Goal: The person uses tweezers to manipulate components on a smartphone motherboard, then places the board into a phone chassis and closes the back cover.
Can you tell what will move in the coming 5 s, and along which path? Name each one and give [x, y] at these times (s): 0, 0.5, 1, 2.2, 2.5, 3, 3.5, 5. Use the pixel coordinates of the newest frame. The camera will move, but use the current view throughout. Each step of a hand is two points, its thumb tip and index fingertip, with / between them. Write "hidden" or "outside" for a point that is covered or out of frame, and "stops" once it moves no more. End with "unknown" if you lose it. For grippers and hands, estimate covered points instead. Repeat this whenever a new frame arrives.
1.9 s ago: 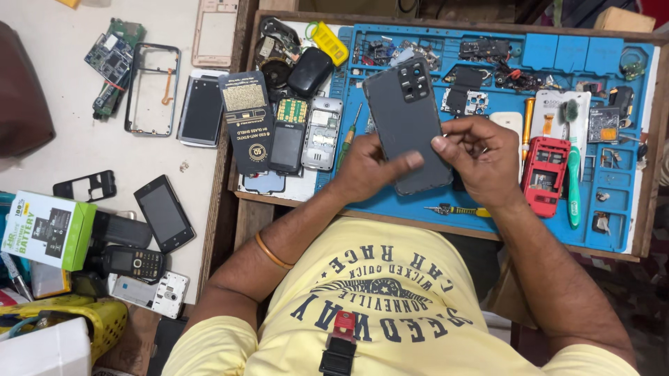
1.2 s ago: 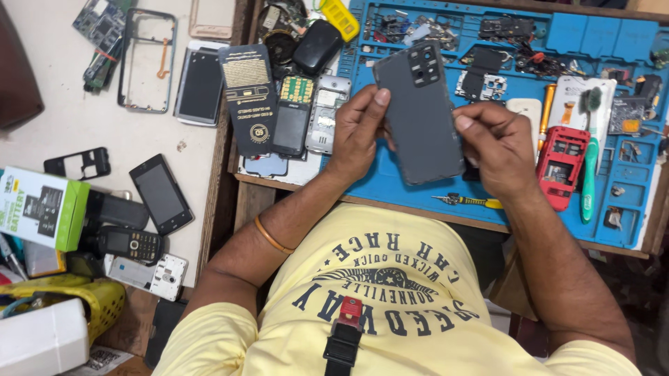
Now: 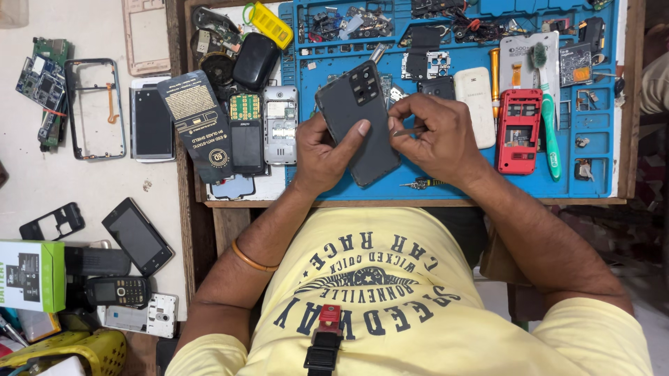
dark grey phone back cover: [359, 123] [357, 131] [370, 144] [369, 145] [367, 140] [353, 123] [359, 134] [330, 116]
metal tweezers: [409, 129] hidden hidden hidden hidden [418, 108] [424, 109] [415, 118]
left hand: [362, 128]/[362, 117] [358, 130]/[362, 119] [370, 142]/[374, 131] [368, 143]/[373, 132] [364, 135]/[368, 127] [349, 122]/[356, 114] [367, 140]/[372, 130] [359, 129]/[360, 116]
right hand: [389, 123]/[395, 116] [406, 102]/[409, 115] [395, 115]/[393, 83] [398, 108]/[398, 107] [395, 116]/[396, 118] [391, 120]/[389, 118] stops

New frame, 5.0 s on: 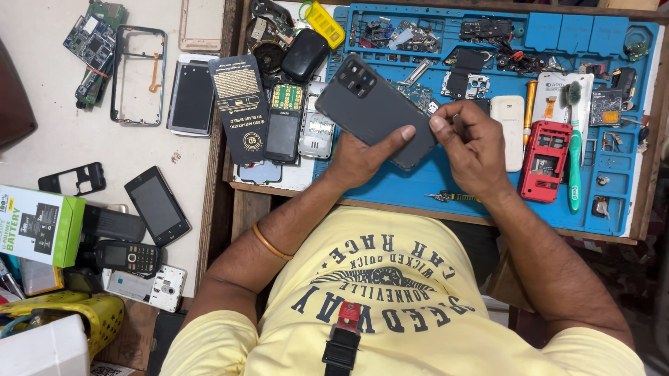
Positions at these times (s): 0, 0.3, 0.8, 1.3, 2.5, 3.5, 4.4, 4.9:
dark grey phone back cover: [376, 113] [379, 115] [388, 121] [380, 101] [400, 90] [417, 94] [409, 110] [387, 97]
metal tweezers: [460, 127] hidden hidden hidden [451, 129] hidden [503, 114] [473, 123]
left hand: [404, 130]/[406, 117] [409, 138]/[413, 125] [413, 146]/[415, 130] [401, 126]/[403, 120] [416, 137]/[419, 131] [418, 149]/[418, 142] [370, 95]/[377, 96] [406, 133]/[411, 132]
right hand: [434, 122]/[434, 125] [428, 126]/[435, 130] [447, 112]/[437, 127] [431, 135]/[429, 132] [437, 125]/[441, 123] [469, 102]/[472, 111] [458, 119]/[466, 105] [449, 115]/[446, 128]

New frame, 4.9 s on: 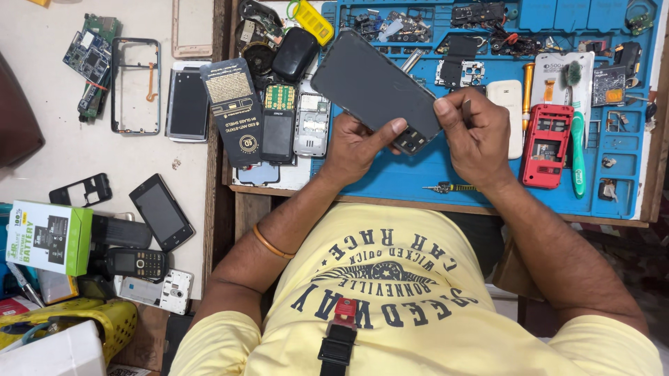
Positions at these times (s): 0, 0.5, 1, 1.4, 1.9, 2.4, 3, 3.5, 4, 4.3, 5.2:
dark grey phone back cover: [376, 91] [372, 91] [369, 88] [368, 84] [365, 105] [361, 114] [366, 120] [365, 117] [371, 120] [361, 93] [439, 126]
metal tweezers: [466, 111] [486, 111] [476, 105] [465, 113] [480, 102] [466, 108] [474, 113] [477, 108] hidden hidden hidden
left hand: [398, 126]/[403, 124] [390, 123]/[393, 124] [389, 121]/[392, 121] [387, 118]/[391, 116] [403, 138]/[409, 131] [402, 135]/[412, 128] [404, 140]/[414, 133] [405, 138]/[413, 130] [410, 144]/[418, 134] [402, 136]/[403, 129] [421, 170]/[425, 155]
right hand: [440, 105]/[440, 118] [457, 98]/[461, 107] [442, 115]/[438, 102] [427, 131]/[431, 98] [436, 118]/[438, 98] [428, 122]/[430, 117] [435, 118]/[435, 116] [437, 114]/[434, 109] [446, 107]/[441, 108] [431, 115]/[428, 111] [481, 89]/[483, 106]

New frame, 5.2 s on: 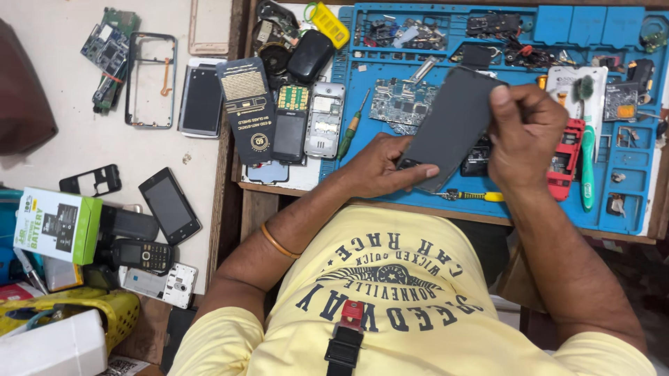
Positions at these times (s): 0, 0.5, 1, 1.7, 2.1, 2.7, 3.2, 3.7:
dark grey phone back cover: [452, 129] [445, 95] [411, 109] [411, 135] [419, 144] [424, 146] [423, 149] [417, 150]
metal tweezers: hidden [544, 114] hidden hidden [499, 120] [502, 120] [500, 124] [498, 129]
left hand: [432, 172]/[437, 158] [368, 98]/[376, 92] [391, 113]/[396, 102] [396, 116]/[411, 117] [407, 128]/[412, 134] [414, 134]/[414, 137] [414, 138]/[406, 144] [408, 135]/[402, 141]
right hand: [497, 95]/[497, 112] [492, 125]/[513, 83] [441, 133]/[438, 113] [440, 138]/[441, 135] [457, 123]/[460, 117] [464, 121]/[465, 118] [472, 115]/[471, 115] [455, 131]/[464, 120]

